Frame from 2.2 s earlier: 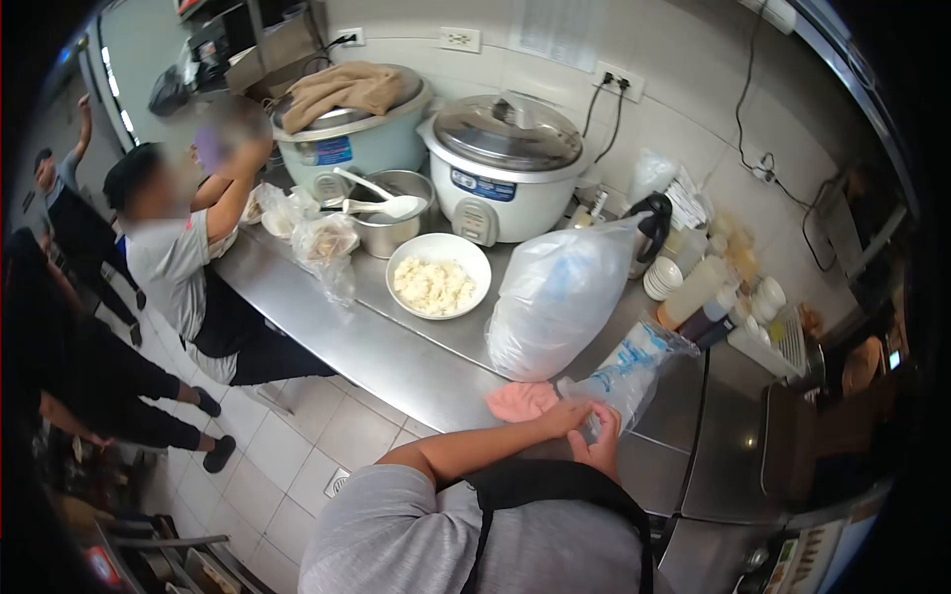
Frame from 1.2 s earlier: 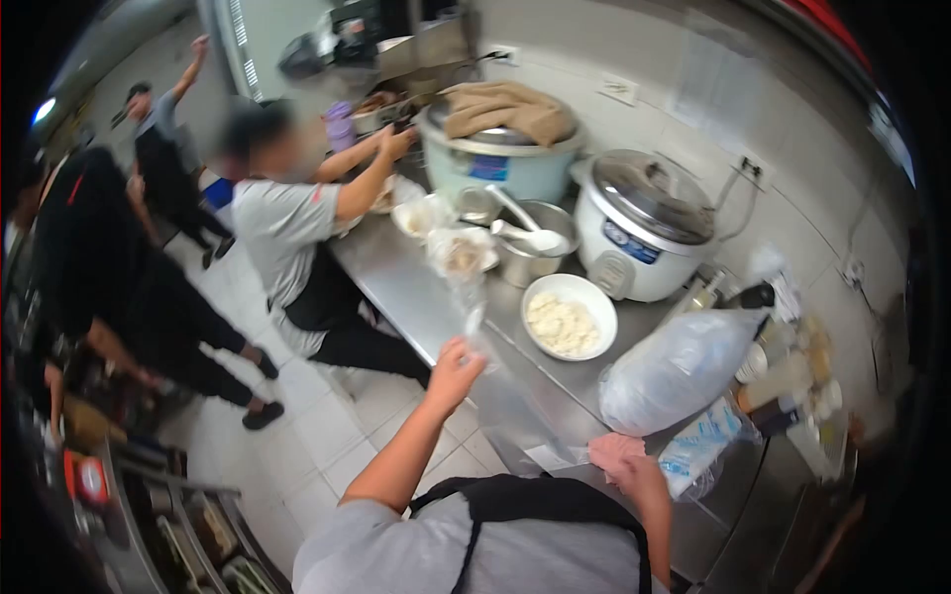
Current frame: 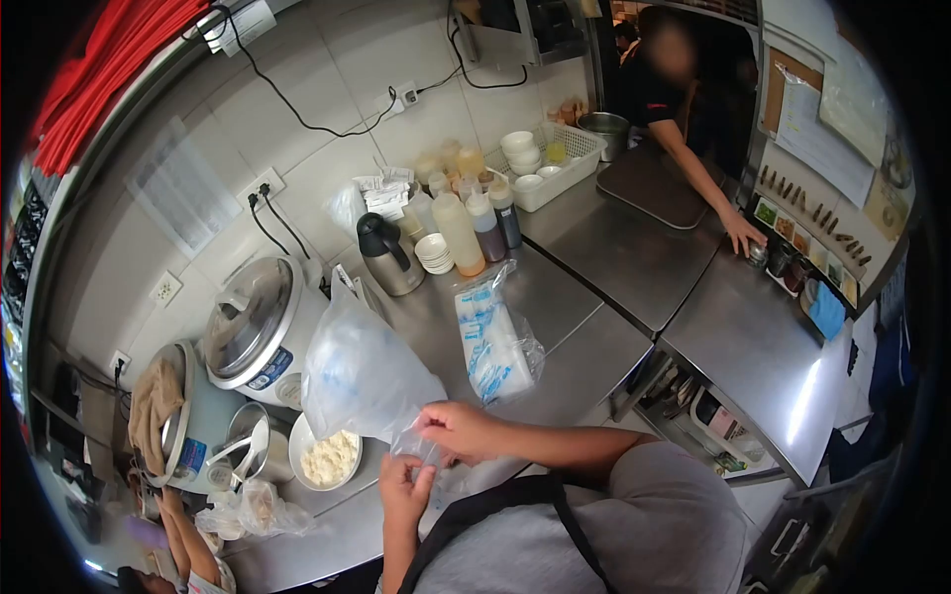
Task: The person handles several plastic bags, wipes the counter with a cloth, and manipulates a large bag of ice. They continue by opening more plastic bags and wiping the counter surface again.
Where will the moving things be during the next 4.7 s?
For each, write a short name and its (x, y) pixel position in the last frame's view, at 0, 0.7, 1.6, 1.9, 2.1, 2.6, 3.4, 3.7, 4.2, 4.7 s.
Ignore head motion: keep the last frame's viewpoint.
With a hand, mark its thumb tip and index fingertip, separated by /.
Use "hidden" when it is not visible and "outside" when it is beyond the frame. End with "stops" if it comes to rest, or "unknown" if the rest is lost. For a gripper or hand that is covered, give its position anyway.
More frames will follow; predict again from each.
clear plastic bag with blue print: (428, 460) (419, 454) (413, 467) (401, 476) (438, 444) (288, 496) (330, 372) (355, 380) (356, 376) (341, 386)
left hand: (424, 466)/(414, 463) (406, 448)/(388, 428) (394, 461)/(392, 469) (375, 475)/(379, 477) (438, 501)/(436, 500) (252, 459)/(264, 453) (351, 407)/(362, 402) (367, 412)/(375, 402) (388, 431)/(389, 426) (392, 431)/(390, 422)
right hand: (424, 435)/(421, 427) (430, 418)/(431, 416) (429, 442)/(438, 435) (433, 431)/(438, 434) (439, 381)/(438, 390) (387, 394)/(388, 403) (390, 339)/(381, 358) (414, 366)/(410, 378) (431, 380)/(425, 379) (318, 341)/(313, 313)

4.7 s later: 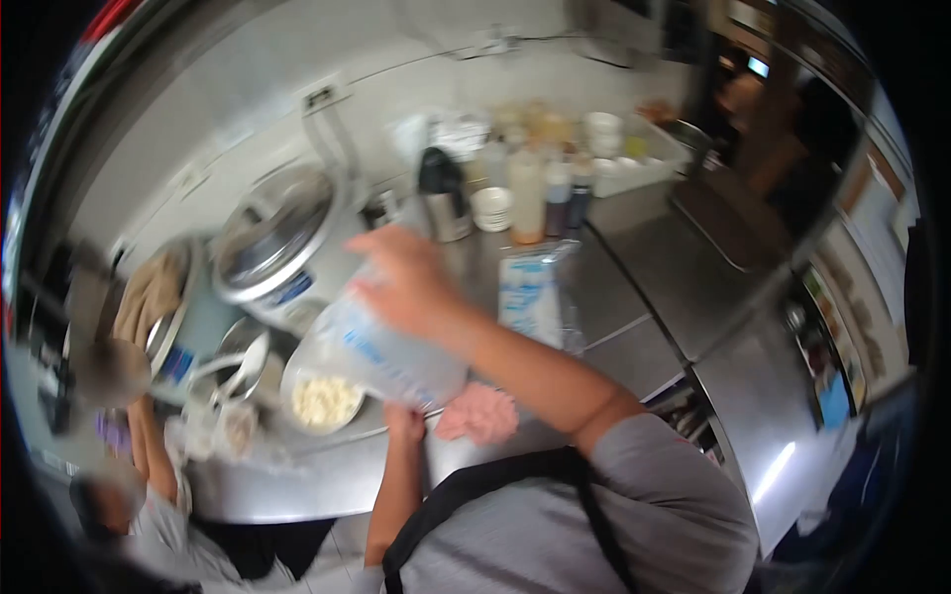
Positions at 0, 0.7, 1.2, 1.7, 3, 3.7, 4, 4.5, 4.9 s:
clear plastic bag with blue print: (379, 339) (410, 354) (394, 358) (384, 344) (385, 319) stops
clear plastic bag with blue print: hidden hidden hidden hidden hidden hidden hidden (516, 388) (459, 392)
large filled white plastic bag: (398, 345) (421, 358) (402, 363) (388, 352) (393, 329) stops
left hand: (404, 387)/(404, 377) (371, 328)/(382, 321) (382, 387)/(380, 391) (372, 381)/(380, 378) outside/(514, 591) (525, 388)/(518, 359) (527, 391)/(516, 356) (495, 378)/(499, 374) (370, 380)/(384, 390)
right hand: (367, 281)/(369, 246) (387, 329)/(373, 320) (351, 313)/(335, 302) (345, 317)/(349, 307) (533, 378)/(533, 367) (544, 371)/(540, 364) (541, 376)/(536, 370) (529, 397)/(523, 357) (538, 366)/(534, 333)

